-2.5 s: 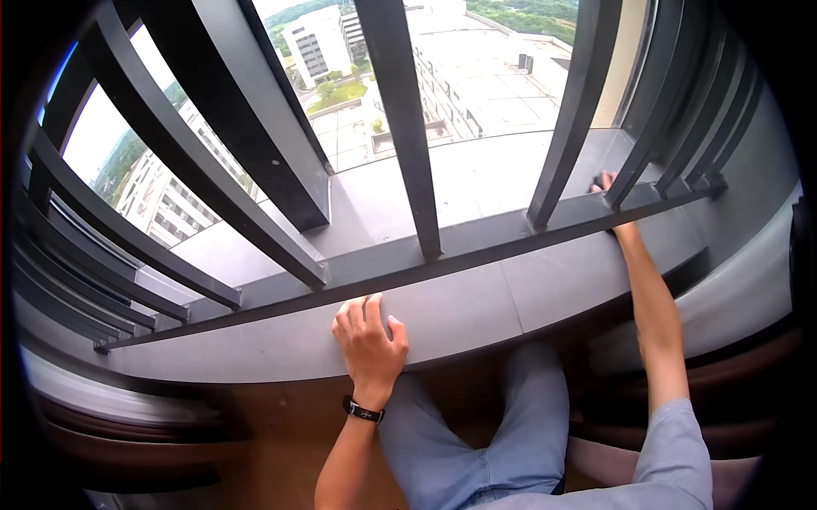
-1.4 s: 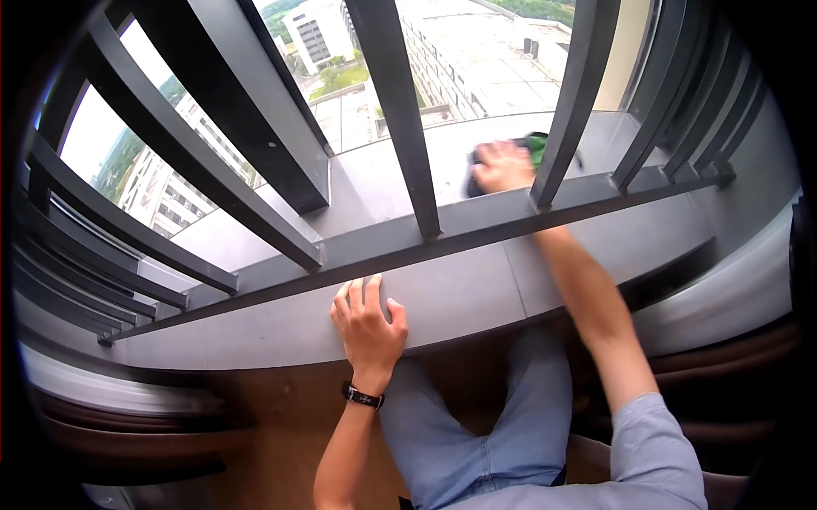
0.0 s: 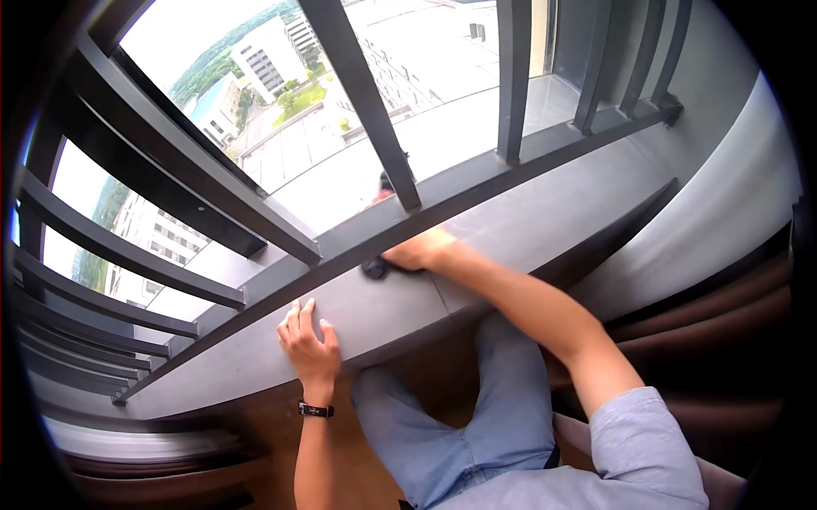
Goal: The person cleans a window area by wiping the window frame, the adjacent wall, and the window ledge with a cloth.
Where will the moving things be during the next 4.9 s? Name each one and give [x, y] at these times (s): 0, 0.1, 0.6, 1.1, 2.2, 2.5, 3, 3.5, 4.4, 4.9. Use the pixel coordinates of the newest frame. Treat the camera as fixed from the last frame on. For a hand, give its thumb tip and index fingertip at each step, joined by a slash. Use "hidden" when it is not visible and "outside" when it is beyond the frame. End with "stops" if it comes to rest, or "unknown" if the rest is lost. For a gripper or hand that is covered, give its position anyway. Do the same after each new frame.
black and green cleaning cloth: [387, 229] [461, 189] [458, 146] [538, 180] [595, 171] [522, 138] [490, 185] [464, 147] [500, 130] [559, 186]
right hand: [382, 231]/[383, 216] [453, 197]/[459, 190] [427, 163]/[434, 142] [527, 174]/[530, 161] [574, 163]/[577, 149] [496, 144]/[501, 124] [480, 197]/[473, 171] [423, 165]/[430, 141] [450, 151]/[459, 134] [551, 177]/[553, 163]

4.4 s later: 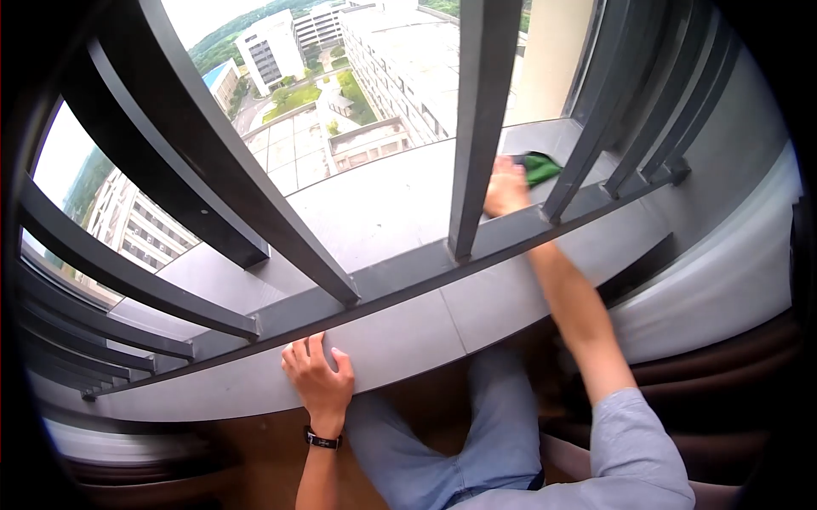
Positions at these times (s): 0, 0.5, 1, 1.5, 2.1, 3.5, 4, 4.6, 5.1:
black and green cleaning cloth: [526, 172] [572, 234] [441, 198] [593, 230] [381, 220] [571, 235] [368, 236] [611, 222] [389, 252]
right hand: [474, 185]/[484, 169] [567, 225]/[569, 211] [415, 218]/[418, 187] [580, 218]/[585, 207] [353, 270]/[345, 234] [565, 220]/[569, 207] [339, 288]/[333, 251] [592, 205]/[602, 193] [357, 293]/[356, 260]

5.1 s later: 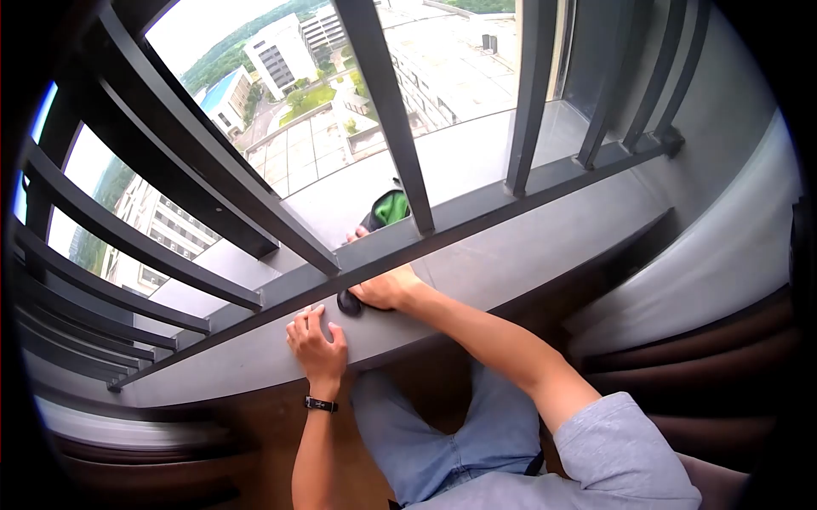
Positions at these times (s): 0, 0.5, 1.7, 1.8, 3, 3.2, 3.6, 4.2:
black and green cleaning cloth: [379, 236] [613, 211] [457, 240] [510, 226] [590, 199] [551, 159] [364, 224] [495, 165]
left hand: [328, 325]/[319, 307] [457, 267]/[448, 244] [341, 322]/[332, 301] stops
right hand: [351, 273]/[351, 244] [597, 213]/[603, 190] [451, 232]/[467, 228] [501, 213]/[513, 206] [572, 187]/[582, 179] [523, 163]/[537, 147] [350, 267]/[339, 236] [468, 170]/[478, 145]

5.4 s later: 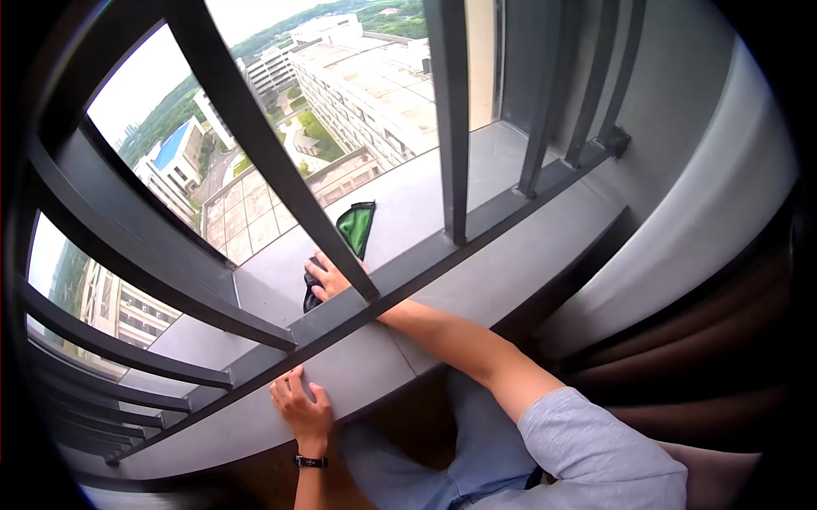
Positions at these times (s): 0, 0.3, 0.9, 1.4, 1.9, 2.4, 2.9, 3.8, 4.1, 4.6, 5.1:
black and green cleaning cloth: [340, 252] [519, 235] [392, 309] [538, 246] [462, 199] [528, 232] [481, 269] [529, 240] [536, 240] [548, 241] [445, 284]
right hand: [319, 285]/[312, 260] [505, 216]/[505, 205] [378, 307]/[395, 294] [522, 254]/[524, 224] [435, 226]/[439, 199] [505, 210]/[511, 200] [472, 255]/[478, 252] [523, 230]/[533, 234] [446, 242]/[451, 237] [537, 232]/[543, 236] [454, 281]/[457, 280]

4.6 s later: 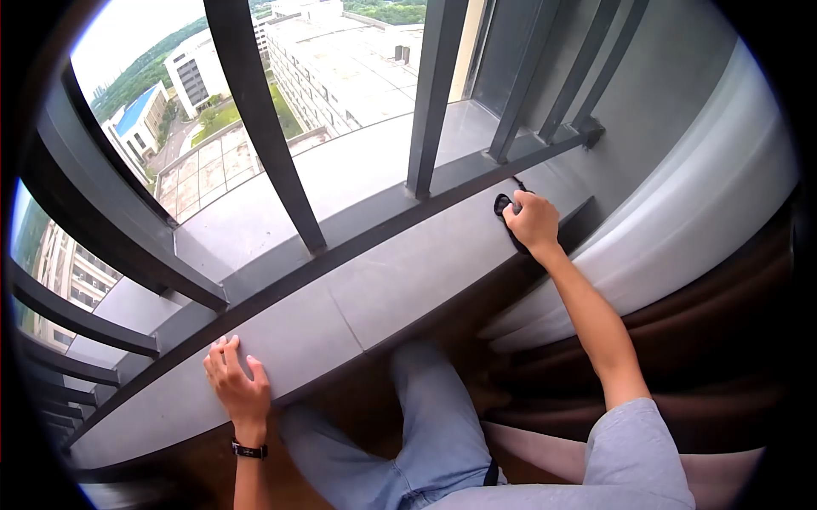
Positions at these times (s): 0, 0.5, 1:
black and green cleaning cloth: [513, 217] [401, 251] [384, 247]
right hand: [502, 207]/[509, 211] [411, 248]/[415, 247] [344, 261]/[350, 262]

